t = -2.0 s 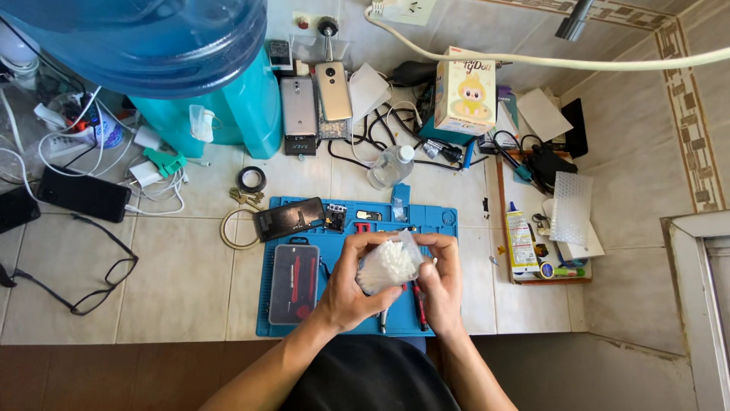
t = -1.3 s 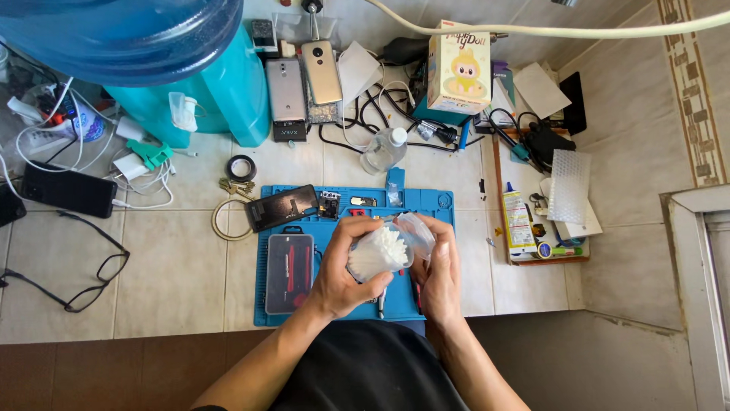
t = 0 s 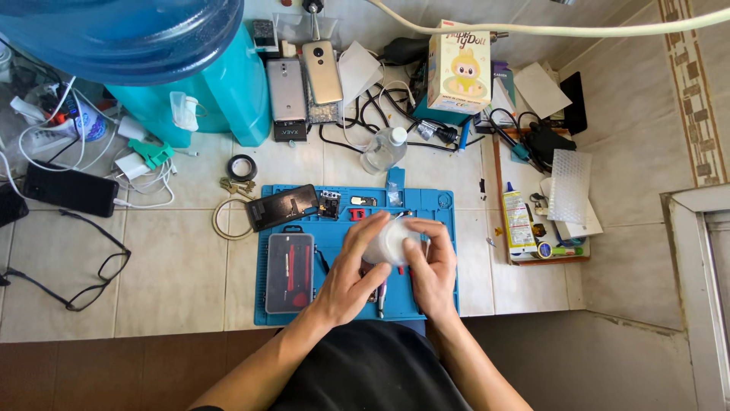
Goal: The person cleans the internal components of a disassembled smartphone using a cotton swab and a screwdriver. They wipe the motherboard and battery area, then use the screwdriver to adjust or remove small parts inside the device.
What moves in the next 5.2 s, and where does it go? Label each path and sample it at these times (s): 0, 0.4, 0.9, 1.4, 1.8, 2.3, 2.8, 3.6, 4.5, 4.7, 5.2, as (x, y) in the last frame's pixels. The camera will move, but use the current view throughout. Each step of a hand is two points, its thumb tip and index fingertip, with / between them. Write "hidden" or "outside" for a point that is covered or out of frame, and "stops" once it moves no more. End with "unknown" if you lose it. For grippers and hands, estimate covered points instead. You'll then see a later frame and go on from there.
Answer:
clear plastic cotton swab tub: (390, 242) (378, 245) (370, 251) (365, 251) (370, 250) (371, 242) (360, 228) (349, 174) stops
left hand: (389, 262)/(388, 214) (373, 250)/(375, 210) (364, 260)/(363, 216) (359, 256)/(363, 220) (379, 269)/(368, 225) (385, 269)/(368, 218) (367, 245)/(354, 210) (352, 192)/(343, 176) (351, 202)/(344, 178) (376, 248)/(372, 239) (366, 290)/(362, 286)
right hand: (409, 240)/(409, 224) (398, 242)/(391, 223) (387, 253)/(373, 232) (381, 249)/(363, 237) (387, 251)/(371, 246) (391, 237)/(369, 229) (371, 235)/(375, 219) (370, 241)/(378, 222) (369, 245)/(361, 235) (377, 244)/(361, 258) (369, 290)/(370, 275)

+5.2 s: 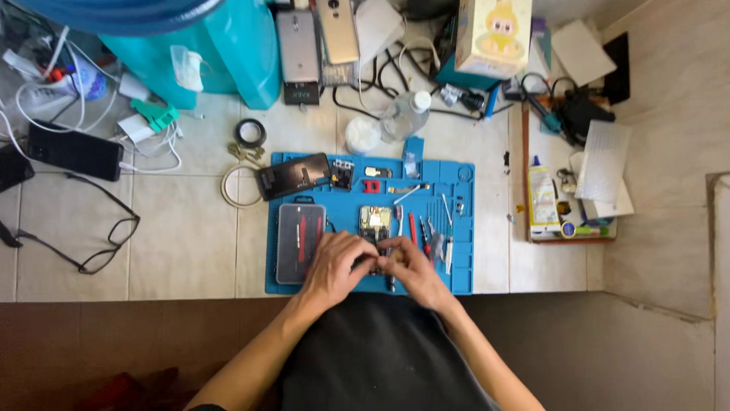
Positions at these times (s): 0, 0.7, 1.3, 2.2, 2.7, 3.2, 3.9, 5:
cotton swab: hidden (396, 260) (400, 252) (405, 253) (415, 250) (429, 223) (417, 244) (434, 253)
left hand: (376, 262)/(372, 258) (383, 268)/(379, 234) (361, 246)/(353, 232) (371, 249)/(362, 224) (369, 246)/(364, 225) (368, 242)/(371, 219) (346, 204)/(407, 209) (340, 216)/(392, 218)
right hand: (379, 262)/(380, 246) (387, 257)/(392, 260) (393, 243)/(397, 258) (395, 244)/(399, 258) (409, 241)/(409, 256) (434, 226)/(413, 243) (398, 245)/(400, 258) (384, 265)/(411, 219)

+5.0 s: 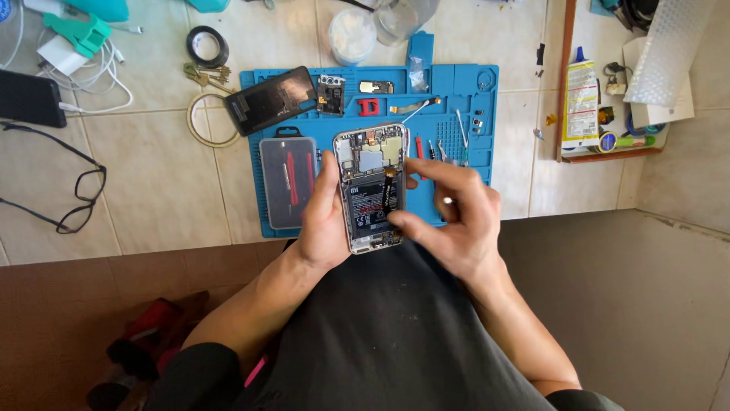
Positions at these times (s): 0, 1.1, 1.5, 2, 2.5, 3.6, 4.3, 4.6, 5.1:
opened smartphone with exposed battery: (372, 188) (368, 175) (368, 173) (361, 168) (359, 168) (375, 193) (375, 194) (368, 186) (328, 169)
cotton swab: (447, 201) hidden hidden hidden (442, 248) (432, 182) (435, 188) (457, 184) (393, 176)
left hand: (327, 159)/(393, 155) (321, 139)/(393, 137) (324, 140)/(391, 136) (316, 131)/(390, 126) (314, 134)/(386, 126) (347, 161)/(379, 122) (335, 162)/(391, 130) (326, 151)/(393, 142) (287, 134)/(335, 119)
right hand: (385, 218)/(417, 158) (380, 233)/(389, 200) (380, 219)/(387, 197) (372, 264)/(377, 233) (468, 296)/(399, 246) (418, 185)/(421, 177) (420, 188)/(429, 181) (437, 183)/(438, 180) (383, 184)/(389, 181)

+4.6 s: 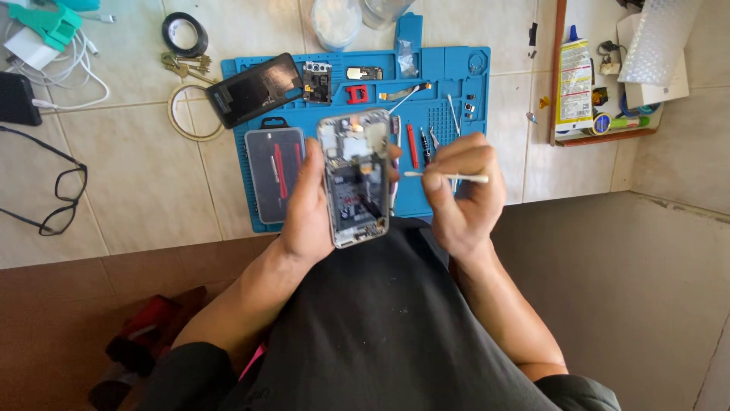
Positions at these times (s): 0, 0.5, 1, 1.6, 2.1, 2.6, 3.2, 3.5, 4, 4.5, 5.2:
opened smartphone with exposed battery: (357, 179) (316, 162) (325, 162) (328, 162) (342, 175) (348, 183) (351, 181) stops
cotton swab: (446, 176) (383, 167) stops
red and black precision screwdriver: (425, 147) (425, 147) (425, 147) (445, 177) (473, 188) (478, 216) (465, 198) (466, 191) (465, 191) (463, 182) (464, 176)
left hand: (312, 144)/(382, 132) (271, 127)/(321, 110) (284, 127)/(330, 111) (284, 127)/(336, 111) (297, 143)/(361, 124) (304, 153)/(370, 135) (316, 157)/(374, 139) (313, 153)/(372, 137) stops
right hand: (427, 174)/(429, 171) (375, 176)/(381, 172) (423, 183)/(433, 175) (424, 192)/(442, 180) (448, 176)/(457, 160) (480, 206)/(508, 205) (469, 193)/(495, 200) (470, 190)/(494, 197) (468, 190)/(492, 197) (468, 186)/(494, 196) (469, 184)/(493, 194)

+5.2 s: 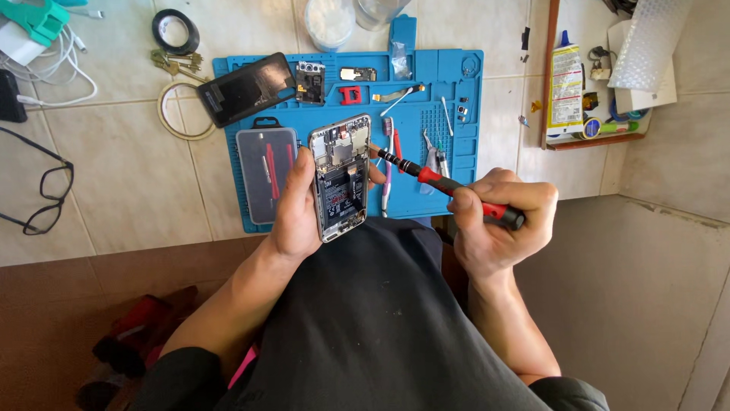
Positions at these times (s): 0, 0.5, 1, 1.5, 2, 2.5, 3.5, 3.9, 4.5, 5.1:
opened smartphone with exposed battery: (341, 178) (340, 178) (341, 181) (331, 178) (332, 176) (329, 174) (326, 175) (326, 174) (327, 169) (340, 162)
red and black precision screwdriver: (445, 185) (437, 186) (419, 184) (415, 175) (417, 170) (417, 170) (410, 171) (412, 169) (417, 168) (446, 166)
left hand: (304, 152)/(365, 141) (306, 155)/(358, 130) (314, 160)/(352, 141) (301, 156)/(341, 134) (298, 155)/(342, 136) (290, 144)/(351, 138) (288, 140)/(350, 137) (285, 136)/(351, 136) (289, 138)/(345, 130) (322, 132)/(323, 126)
right hand: (458, 187)/(482, 197) (435, 196)/(467, 198) (423, 201)/(443, 187) (426, 196)/(444, 171) (429, 181)/(443, 169) (411, 199)/(453, 158) (429, 176)/(433, 169) (425, 186)/(439, 170) (429, 182)/(440, 177) (469, 176)/(478, 167)

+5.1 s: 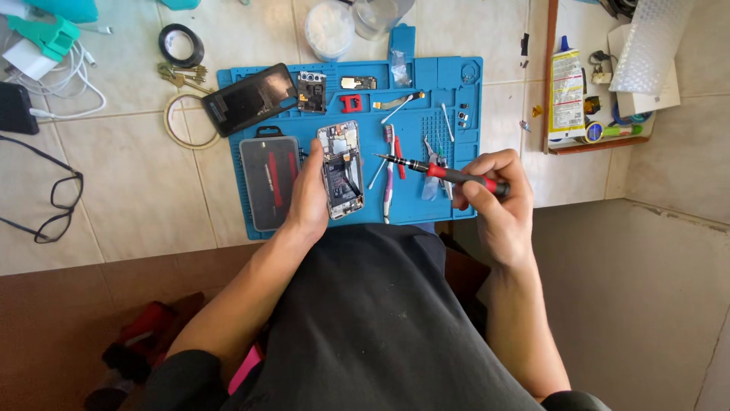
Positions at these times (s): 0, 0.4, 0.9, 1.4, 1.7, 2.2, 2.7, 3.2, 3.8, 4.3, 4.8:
opened smartphone with exposed battery: (341, 170) (342, 168) (343, 164) (339, 159) (339, 159) (339, 159) (339, 159) (342, 153) (346, 154) (347, 151) (347, 148)
red and black precision screwdriver: (445, 174) (454, 162) (438, 159) (405, 163) (394, 172) (337, 181) (315, 179) (292, 174) (311, 181) stops
left hand: (322, 142)/(324, 135) (340, 146)/(323, 127) (352, 161)/(316, 129) (353, 174)/(333, 133) (298, 160)/(293, 136) (345, 187)/(336, 169) (322, 185)/(321, 173) (303, 179)/(307, 167) (324, 188)/(322, 173) stops
right hand: (467, 183)/(477, 174) (477, 171)/(482, 164) (463, 163)/(463, 160) (426, 180)/(418, 161) (398, 196)/(392, 172) (333, 206)/(335, 181) (321, 200)/(328, 195) (322, 193)/(328, 182) (329, 181)/(326, 160) (331, 180)/(336, 163) (327, 178)/(336, 169)

